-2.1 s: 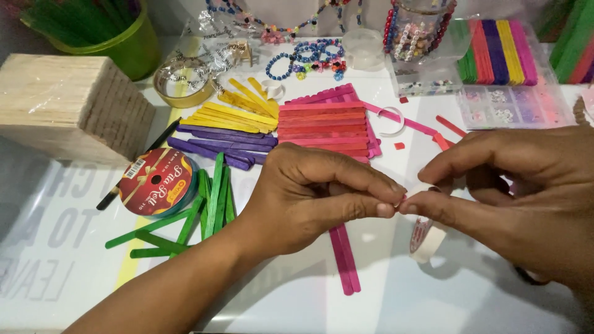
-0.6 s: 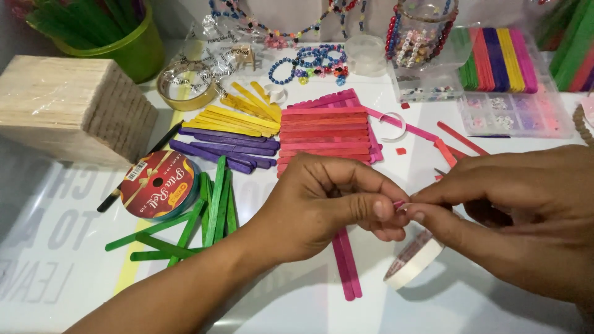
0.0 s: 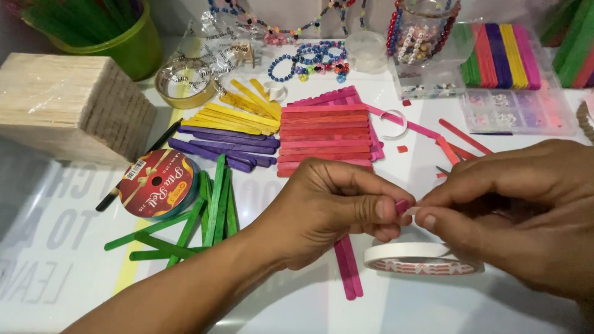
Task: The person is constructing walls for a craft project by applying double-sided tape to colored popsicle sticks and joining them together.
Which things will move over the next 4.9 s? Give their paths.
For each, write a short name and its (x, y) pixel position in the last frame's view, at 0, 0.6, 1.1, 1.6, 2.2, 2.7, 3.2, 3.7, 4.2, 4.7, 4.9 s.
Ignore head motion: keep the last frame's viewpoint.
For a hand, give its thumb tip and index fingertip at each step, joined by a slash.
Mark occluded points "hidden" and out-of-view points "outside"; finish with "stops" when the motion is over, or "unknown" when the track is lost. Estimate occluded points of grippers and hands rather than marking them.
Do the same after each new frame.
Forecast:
white double-sided tape roll: (422, 259) (422, 257) (422, 257) (413, 254) (410, 254) (408, 251) (407, 260) (415, 252) (497, 220) (473, 211) (463, 196)
small pink popsicle stick piece: (402, 207) (404, 207) (406, 211) (407, 216) (409, 228) (414, 212) (412, 204) (410, 197) (475, 197) (450, 186) (442, 162)
left hand: (393, 210)/(407, 197) (397, 213)/(404, 196) (400, 217)/(408, 200) (402, 223)/(409, 204) (403, 233)/(413, 222) (403, 213)/(409, 214) (431, 236)/(430, 213) (409, 198)/(410, 207) (467, 200)/(450, 216) (442, 184)/(440, 201) (437, 161)/(436, 169)
right hand: (416, 214)/(417, 215) (415, 220)/(419, 222) (412, 220)/(421, 225) (412, 218)/(419, 223) (412, 227)/(434, 238) (422, 221)/(421, 226) (432, 204)/(427, 207) (428, 206)/(413, 190) (469, 212)/(442, 181) (481, 187)/(464, 107) (519, 170)/(518, 102)

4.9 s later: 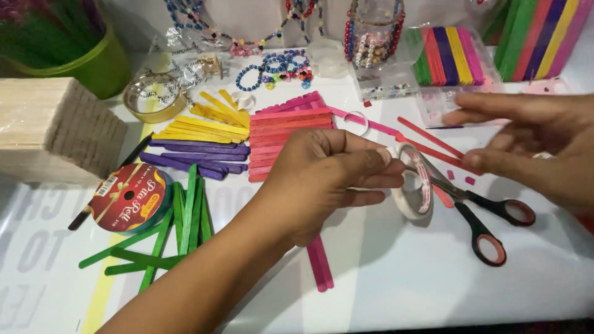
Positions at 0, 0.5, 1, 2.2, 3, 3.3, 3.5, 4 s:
white double-sided tape roll: (413, 184) (413, 197) (400, 194) stops
black and red scissors: (461, 197) (461, 197) (494, 203) (391, 301) (387, 291) (386, 286) (391, 270) (375, 229)
small pink popsicle stick piece: (392, 154) (387, 180) (348, 221) (347, 223) (342, 230) hidden hidden hidden
left hand: (387, 153)/(388, 161) (384, 183)/(389, 185) (344, 219)/(340, 226) (342, 226)/(342, 238) (339, 229)/(336, 244) (348, 213)/(349, 225) (349, 195)/(349, 204) (348, 178)/(345, 189)
right hand: (465, 156)/(459, 96) (504, 239)/(509, 186) (528, 234)/(521, 199) outside unknown

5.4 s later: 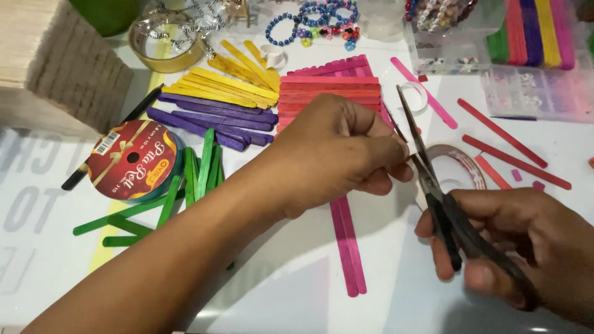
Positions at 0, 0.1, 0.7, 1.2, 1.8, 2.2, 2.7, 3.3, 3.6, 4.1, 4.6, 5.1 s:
black and red scissors: (436, 193) (438, 195) (438, 219) (431, 216) (430, 201) (428, 200) (431, 207) (438, 215) (446, 218) (448, 227) (446, 232) (455, 236)
small pink popsicle stick piece: (409, 158) (412, 153) (416, 163) (412, 164) (407, 155) (407, 157) (411, 161) (420, 166) (427, 171) (433, 178) hidden hidden
left hand: (403, 148)/(395, 170) (407, 152)/(399, 173) (408, 167)/(409, 175) (405, 169)/(405, 183) (402, 158)/(403, 175) (404, 160)/(401, 177) (411, 165)/(406, 180) (422, 169)/(415, 182) (426, 172)/(420, 185) (437, 188)/(427, 194) (428, 194)/(418, 202) (423, 202)/(415, 209)
right hand: (460, 267)/(420, 237) (473, 273)/(419, 240) (448, 265)/(417, 258) (458, 286)/(419, 260) (448, 276)/(422, 249) (457, 275)/(419, 251) (445, 290)/(430, 255) (433, 300)/(442, 270) (456, 271)/(420, 259) (463, 257)/(457, 281) (456, 320)/(448, 286) (481, 281)/(422, 280)

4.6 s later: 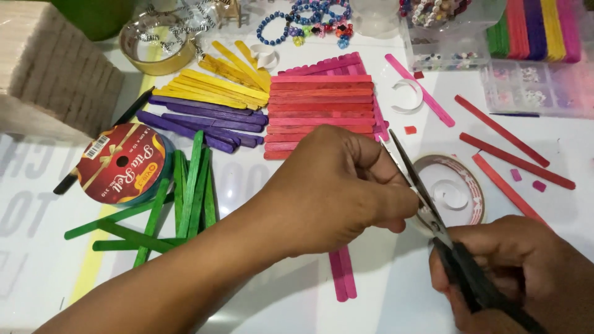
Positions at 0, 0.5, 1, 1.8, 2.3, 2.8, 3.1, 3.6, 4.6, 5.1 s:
black and red scissors: (444, 238) (452, 245) (445, 260) (449, 266) (487, 279) (504, 250) (510, 247) (511, 284) (543, 285) (570, 202)
small pink popsicle stick piece: hidden hidden hidden hidden (403, 209) (383, 192) (393, 188) (439, 316) (436, 304) (436, 290)
left hand: (416, 202)/(405, 211) (410, 211)/(402, 218) (416, 225)/(410, 232) (408, 242)/(406, 243) (392, 213)/(394, 224) (391, 195)/(395, 196) (396, 186)/(402, 190) (446, 319)/(448, 314) (433, 291)/(440, 305) (429, 276)/(430, 288)
right hand: (453, 332)/(446, 294) (475, 293)/(417, 289) outside/(437, 319) (460, 316)/(452, 322) outside/(455, 323) (497, 259)/(459, 316) (490, 244)/(456, 316) (523, 314)/(469, 331) (553, 333)/(500, 331) unknown

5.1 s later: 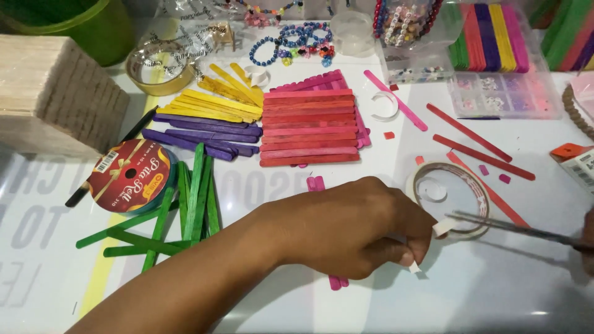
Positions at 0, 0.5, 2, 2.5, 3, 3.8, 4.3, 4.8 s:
black and red scissors: (527, 190) (541, 135) (507, 114) stops
small pink popsicle stick piece: (414, 267) (407, 269) (382, 132) (380, 128) (381, 134) (387, 140) (384, 132) (384, 140)
left hand: (408, 256)/(409, 265) (389, 251)/(395, 267) (379, 131)/(378, 140) (373, 129)/(377, 131) (373, 132)/(372, 144) (382, 136)/(391, 144) (376, 132)/(380, 136) (386, 145)/(378, 133)

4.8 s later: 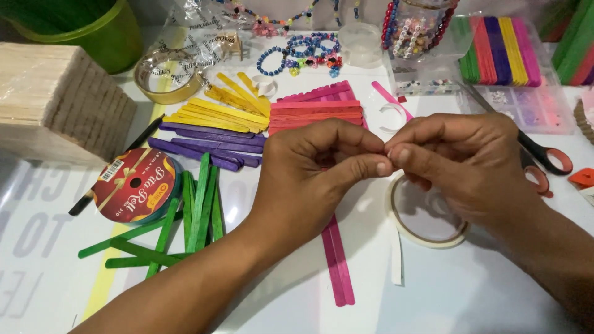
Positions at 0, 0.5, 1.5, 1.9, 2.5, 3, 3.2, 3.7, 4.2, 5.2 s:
small pink popsicle stick piece: (389, 160) (392, 165) (390, 183) (391, 190) (396, 198) (398, 198) (399, 198) (402, 205) (395, 179) (392, 162)
left hand: (391, 166)/(383, 153) (391, 168)/(388, 161) (394, 189)/(386, 179) (396, 194)/(388, 181) (400, 202)/(390, 194) (400, 200)/(393, 189) (403, 196)/(390, 187) (410, 202)/(396, 193) (395, 180)/(379, 157) (386, 163)/(393, 147)
right hand: (392, 153)/(389, 149) (398, 161)/(399, 154) (389, 187)/(390, 186) (392, 190)/(391, 190) (396, 199)/(397, 200) (396, 196)/(400, 200) (398, 198)/(401, 200) (400, 200)/(405, 205) (397, 181)/(389, 176) (393, 165)/(396, 162)

